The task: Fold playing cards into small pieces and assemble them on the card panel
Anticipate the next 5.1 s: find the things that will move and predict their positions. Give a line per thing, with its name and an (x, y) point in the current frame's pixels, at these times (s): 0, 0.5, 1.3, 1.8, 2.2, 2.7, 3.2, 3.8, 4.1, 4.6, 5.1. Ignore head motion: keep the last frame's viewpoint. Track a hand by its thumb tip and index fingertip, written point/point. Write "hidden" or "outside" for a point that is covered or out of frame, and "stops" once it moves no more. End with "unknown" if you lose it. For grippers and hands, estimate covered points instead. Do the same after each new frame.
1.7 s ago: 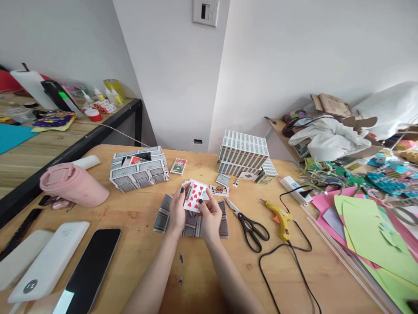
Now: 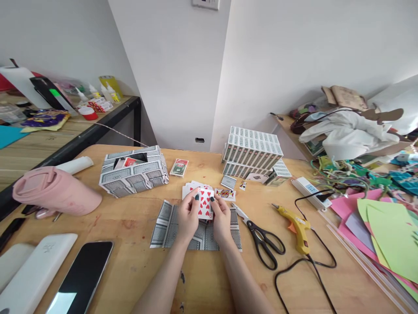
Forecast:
red hearts playing card: (204, 204) (204, 207) (204, 207) (205, 210) (205, 211) (203, 212) (202, 214) (196, 214) (199, 214) stops
left hand: (198, 199)/(198, 190) (197, 200)/(198, 194) (197, 200)/(198, 195) (199, 201)/(199, 199) (200, 202)/(201, 197) (199, 202)/(201, 199) (197, 205)/(202, 204) (193, 201)/(201, 196) (200, 201)/(203, 203) stops
right hand: (212, 202)/(211, 192) (210, 202)/(211, 197) (212, 201)/(211, 191) (213, 202)/(210, 196) (214, 205)/(212, 200) (214, 206)/(211, 203) (213, 202)/(208, 203) (204, 203)/(205, 209) (205, 205)/(204, 210) (203, 205)/(204, 212) (204, 209)/(205, 217)

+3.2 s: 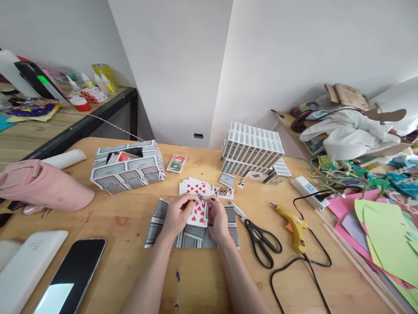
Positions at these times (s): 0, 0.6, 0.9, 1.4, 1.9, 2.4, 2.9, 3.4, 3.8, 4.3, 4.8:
red hearts playing card: (199, 212) (192, 212) (196, 213) (197, 214) (198, 212) (197, 214) (196, 211) (203, 207) (204, 207) stops
left hand: (194, 203)/(199, 202) (190, 200)/(198, 193) (197, 199)/(200, 200) (195, 201)/(199, 205) (197, 203)/(198, 203) (195, 201)/(196, 207) (192, 198)/(194, 203) (199, 203)/(202, 203) stops
right hand: (211, 200)/(205, 201) (202, 201)/(202, 208) (202, 203)/(201, 209) (200, 203)/(201, 210) (201, 208)/(202, 215) (202, 212)/(191, 208) (200, 212)/(191, 205) (210, 202)/(208, 203) (211, 202)/(209, 202) (212, 201)/(210, 202) (214, 199)/(213, 202)

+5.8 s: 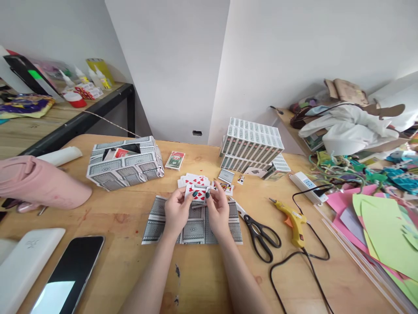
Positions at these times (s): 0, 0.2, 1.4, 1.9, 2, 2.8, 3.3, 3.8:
red hearts playing card: (198, 194) (198, 196) (195, 203) (195, 204) (194, 205) (197, 210) (193, 210) (194, 207)
left hand: (194, 194)/(192, 188) (191, 193)/(189, 188) (188, 197)/(191, 196) (187, 200)/(191, 195) (187, 199)/(191, 196) (190, 201)/(195, 201) (187, 202)/(193, 201) (194, 194)/(198, 194)
right hand: (209, 196)/(210, 186) (208, 196)/(207, 192) (202, 198)/(202, 196) (202, 200)/(201, 198) (202, 200)/(201, 198) (201, 196)/(196, 208) (198, 198)/(193, 207) (197, 199)/(197, 211)

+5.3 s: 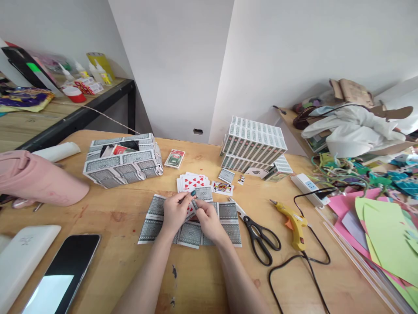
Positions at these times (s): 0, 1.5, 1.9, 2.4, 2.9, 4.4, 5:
red hearts playing card: (191, 208) (211, 203) (201, 201) (199, 200) (201, 196) (197, 198) (204, 188)
left hand: (192, 195)/(195, 197) (205, 208)/(212, 200) (197, 198)/(197, 200) (191, 194)/(192, 194) (194, 196)/(194, 186) (189, 196)/(192, 188) (195, 196)/(191, 191)
right hand: (196, 211)/(187, 213) (218, 194)/(212, 192) (208, 195)/(205, 197) (200, 198)/(203, 195) (206, 196)/(205, 189) (203, 196)/(200, 200) (218, 192)/(213, 185)

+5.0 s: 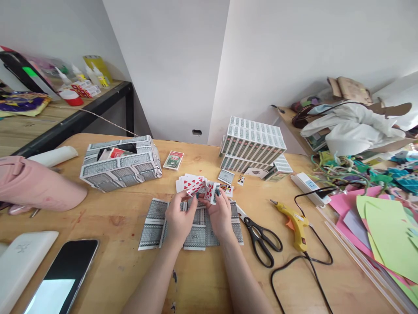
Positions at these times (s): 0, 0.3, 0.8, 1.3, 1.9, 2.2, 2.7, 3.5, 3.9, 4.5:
red hearts playing card: (203, 189) (206, 196) (205, 195) (200, 197) (199, 197) (199, 199) (200, 200) (201, 197) (197, 189) (204, 188)
left hand: (194, 199)/(190, 193) (207, 207)/(205, 202) (202, 207)/(201, 209) (197, 208)/(196, 212) (198, 208)/(198, 210) (199, 209)/(198, 213) (200, 208)/(198, 215) (193, 196)/(200, 197) (195, 198)/(192, 199) (203, 202)/(200, 182)
right hand: (217, 194)/(212, 186) (213, 194)/(213, 186) (212, 195)/(211, 186) (203, 198)/(204, 187) (201, 199)/(202, 189) (202, 199)/(201, 192) (203, 201)/(203, 194) (198, 206)/(207, 187) (200, 200)/(205, 179) (207, 198)/(207, 179)

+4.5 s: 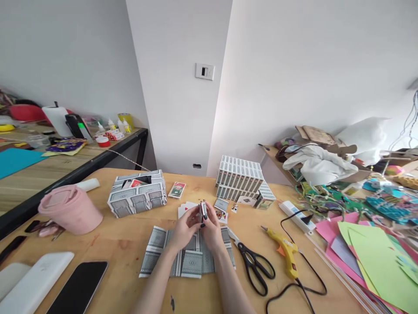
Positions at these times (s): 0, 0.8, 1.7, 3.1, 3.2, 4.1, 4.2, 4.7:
red hearts playing card: (203, 212) (200, 220) (199, 225) (196, 221) (196, 221) (198, 228) stops
left hand: (202, 225)/(200, 208) (193, 232)/(196, 213) (191, 233)/(200, 216) (190, 228)/(194, 211) (190, 227)/(194, 211) (193, 222)/(195, 223) (196, 224)/(198, 226) (196, 221)/(197, 230)
right hand: (205, 219)/(205, 204) (205, 221)/(198, 224) (204, 220)/(199, 226) (197, 227)/(196, 221) (197, 227)/(196, 222) (199, 223)/(197, 228) (202, 222)/(200, 230) (202, 220)/(200, 231)

